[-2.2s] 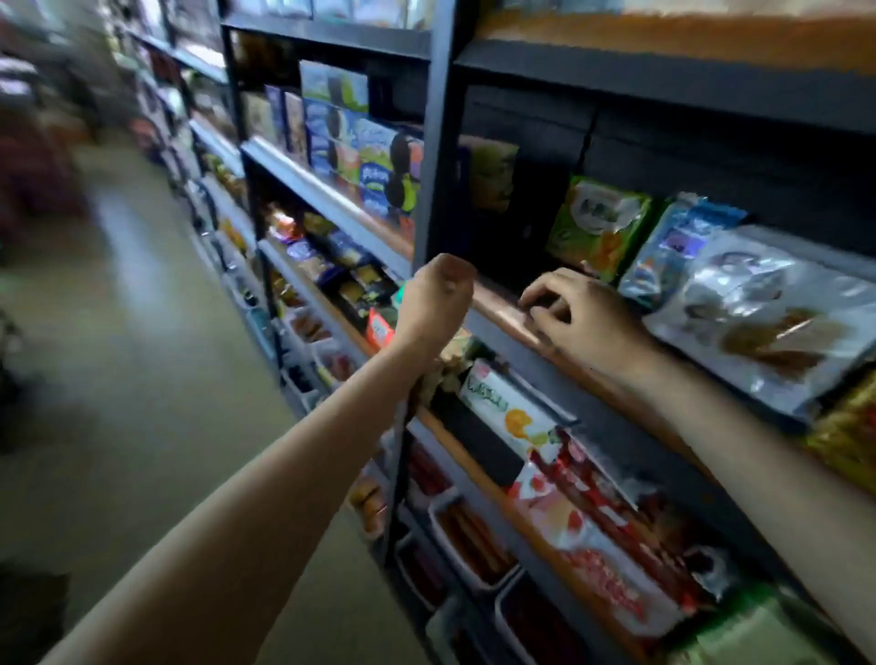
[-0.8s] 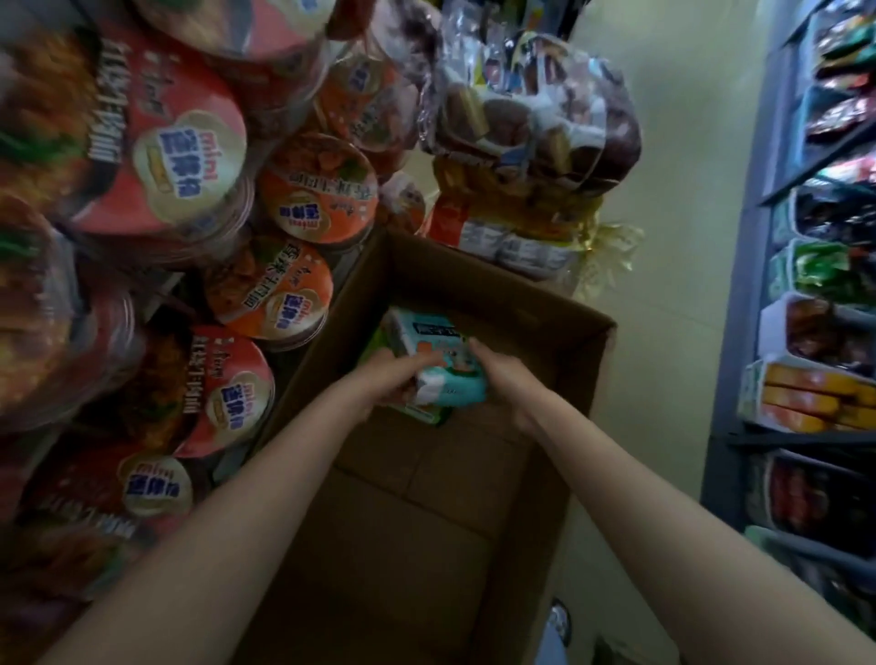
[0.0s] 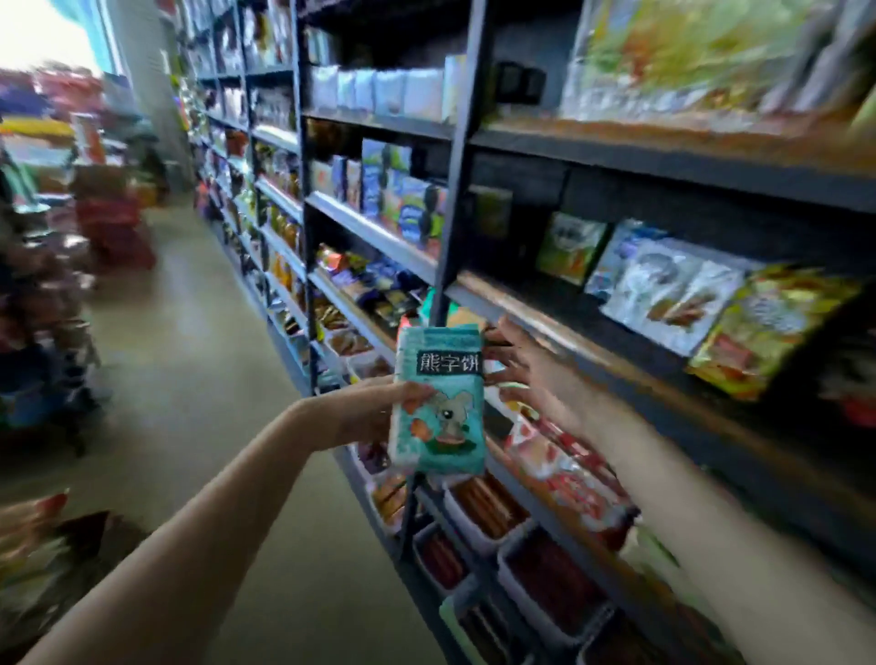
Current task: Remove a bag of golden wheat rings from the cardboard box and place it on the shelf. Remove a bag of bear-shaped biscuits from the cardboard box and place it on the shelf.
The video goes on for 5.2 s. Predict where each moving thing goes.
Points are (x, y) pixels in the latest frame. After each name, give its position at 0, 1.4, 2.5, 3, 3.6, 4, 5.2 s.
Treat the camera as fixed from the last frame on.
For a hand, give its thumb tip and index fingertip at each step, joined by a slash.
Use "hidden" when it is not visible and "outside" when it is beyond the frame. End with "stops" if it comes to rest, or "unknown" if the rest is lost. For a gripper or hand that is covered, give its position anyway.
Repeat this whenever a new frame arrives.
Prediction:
teal bag of bear biscuits: (439, 398) (600, 255) hidden hidden hidden (607, 249) (607, 249)
green bag of golden wheat rings: outside outside outside outside (18, 659) (356, 387) (566, 247)
left hand: (432, 398)/(438, 407) (587, 273)/(597, 250) outside outside outside (307, 385)/(304, 381) (533, 257)/(527, 228)
right hand: (498, 322)/(481, 341) (630, 276)/(647, 270) outside outside outside (375, 328)/(396, 319) (586, 229)/(611, 227)

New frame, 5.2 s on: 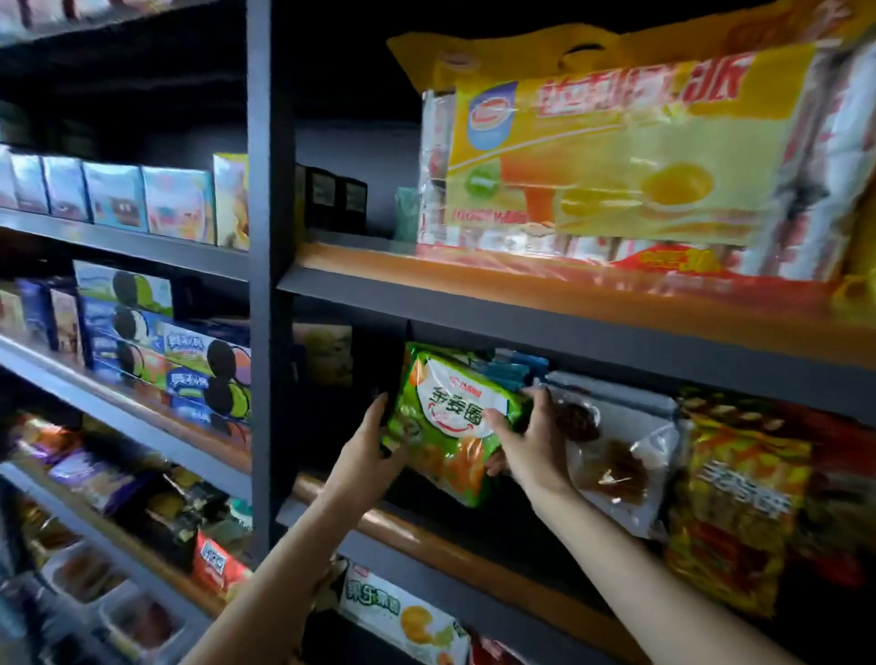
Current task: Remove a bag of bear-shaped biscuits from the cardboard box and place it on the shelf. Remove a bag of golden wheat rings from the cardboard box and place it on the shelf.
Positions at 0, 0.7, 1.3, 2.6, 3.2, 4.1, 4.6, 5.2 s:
green bag of golden wheat rings: (452, 422) (406, 388) (410, 404) stops
left hand: (409, 447)/(386, 396) (438, 427)/(440, 396) (210, 657)/(208, 628) unknown
right hand: (480, 402)/(509, 392) (454, 387)/(448, 353) (310, 551)/(295, 562) unknown

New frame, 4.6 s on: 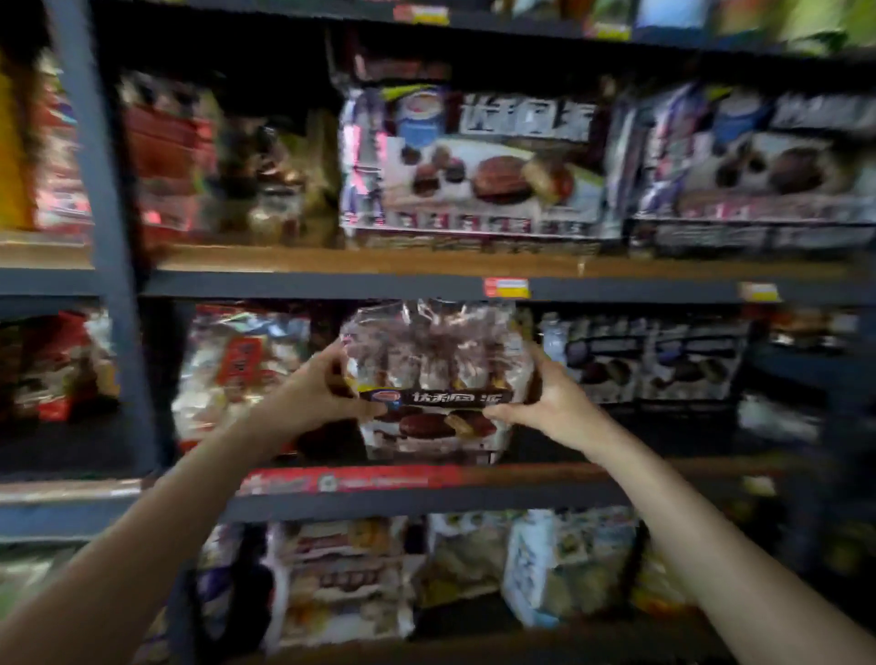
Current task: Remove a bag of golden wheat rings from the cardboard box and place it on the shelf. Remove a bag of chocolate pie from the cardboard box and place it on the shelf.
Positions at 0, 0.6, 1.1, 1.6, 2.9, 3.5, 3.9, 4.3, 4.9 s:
brown and white bag of chocolate pies: (435, 384) (651, 391) (692, 388) (718, 385) stops
left hand: (401, 420)/(376, 367) (613, 409)/(604, 369) (669, 431)/(670, 396) (548, 403)/(561, 389) unknown
right hand: (477, 407)/(497, 346) (714, 385)/(726, 349) (698, 401)/(669, 364) (638, 369)/(633, 359) unknown

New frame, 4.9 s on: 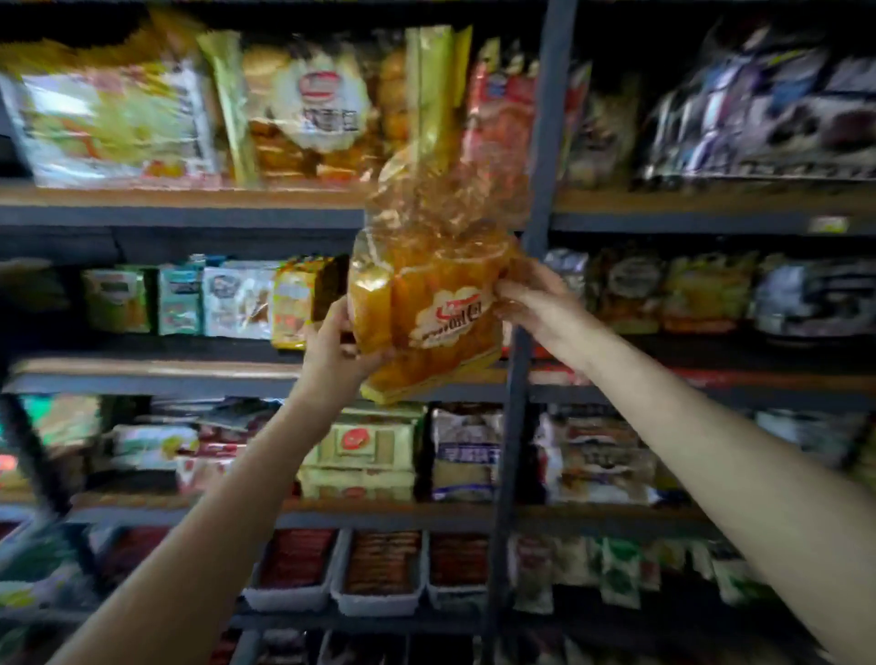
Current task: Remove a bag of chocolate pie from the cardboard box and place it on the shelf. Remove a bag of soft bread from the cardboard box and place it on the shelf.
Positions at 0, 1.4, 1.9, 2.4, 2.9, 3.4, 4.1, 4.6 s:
golden bag of soft bread: (431, 304) (659, 301) (647, 293) stops
left hand: (402, 351)/(373, 303) (634, 328)/(615, 294) (608, 336)/(609, 310) (298, 478)/(285, 449) unknown
right hand: (493, 285)/(492, 266) (659, 338)/(637, 315) (648, 299)/(648, 270) (328, 408)/(301, 389) outside outside outside outside

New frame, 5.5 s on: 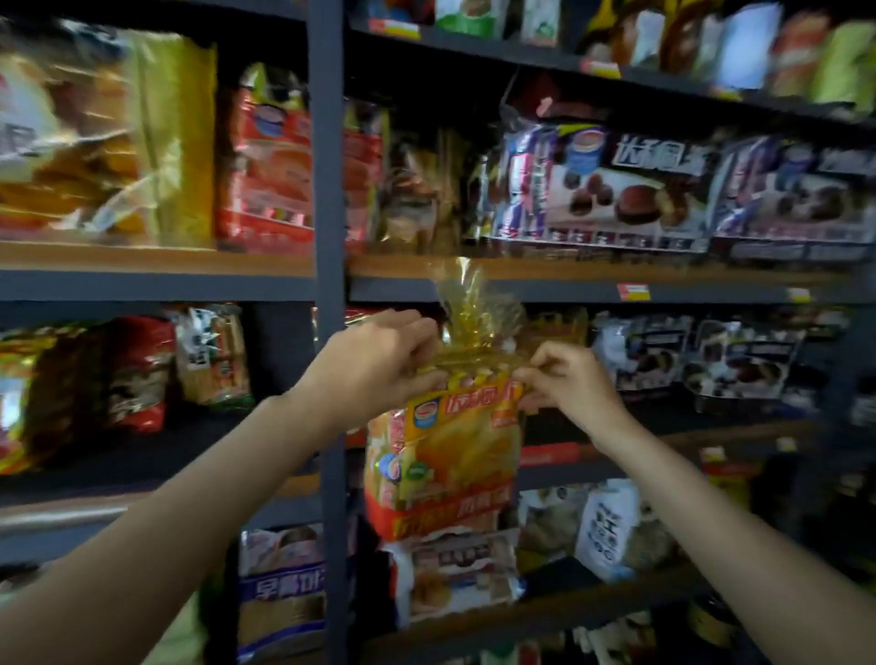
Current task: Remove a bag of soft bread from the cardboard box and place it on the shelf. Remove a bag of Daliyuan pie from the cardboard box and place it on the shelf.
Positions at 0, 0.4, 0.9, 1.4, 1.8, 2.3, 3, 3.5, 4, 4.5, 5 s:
yellow and red bag of Daliyuan pies: (446, 446) (613, 360) (596, 359) (569, 361) (583, 359) stops
left hand: (449, 375)/(422, 358) (559, 387)/(554, 375) (566, 380)/(562, 347) (545, 386)/(544, 379) (471, 408)/(472, 400) outside unknown
right hand: (513, 372)/(531, 380) (666, 356)/(668, 361) (632, 355)/(643, 354) (589, 366)/(581, 342) (483, 376)/(468, 383) outside unknown

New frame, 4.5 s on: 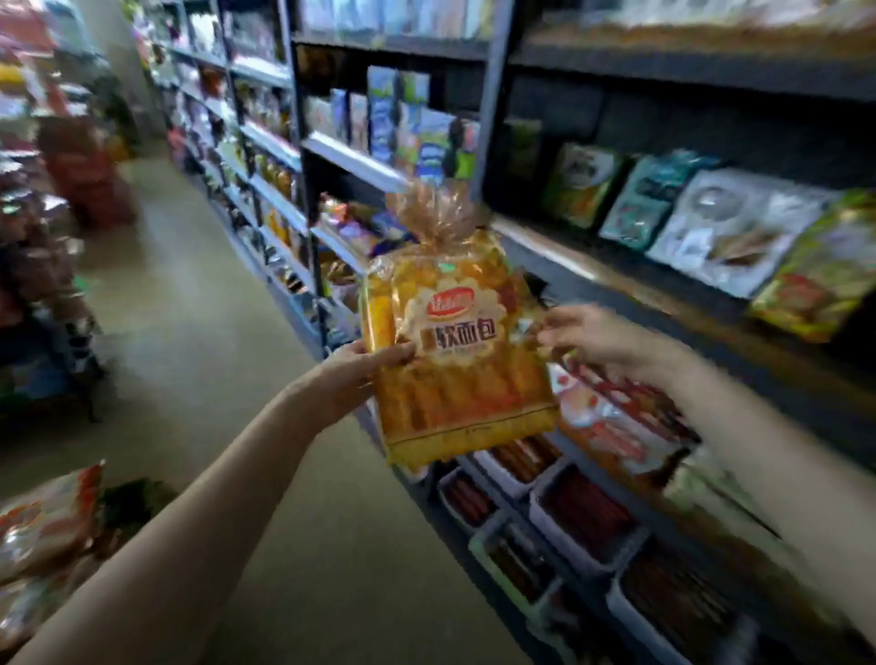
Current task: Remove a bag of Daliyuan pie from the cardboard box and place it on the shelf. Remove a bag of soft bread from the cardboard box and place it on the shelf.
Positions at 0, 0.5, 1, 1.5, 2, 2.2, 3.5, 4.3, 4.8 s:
red and clear bag of rice crackers: (48, 518) (48, 518) (48, 518) (48, 518) (48, 518) (48, 518) (48, 518) (42, 471) (292, 343)
left hand: (422, 354)/(418, 355) outside unknown

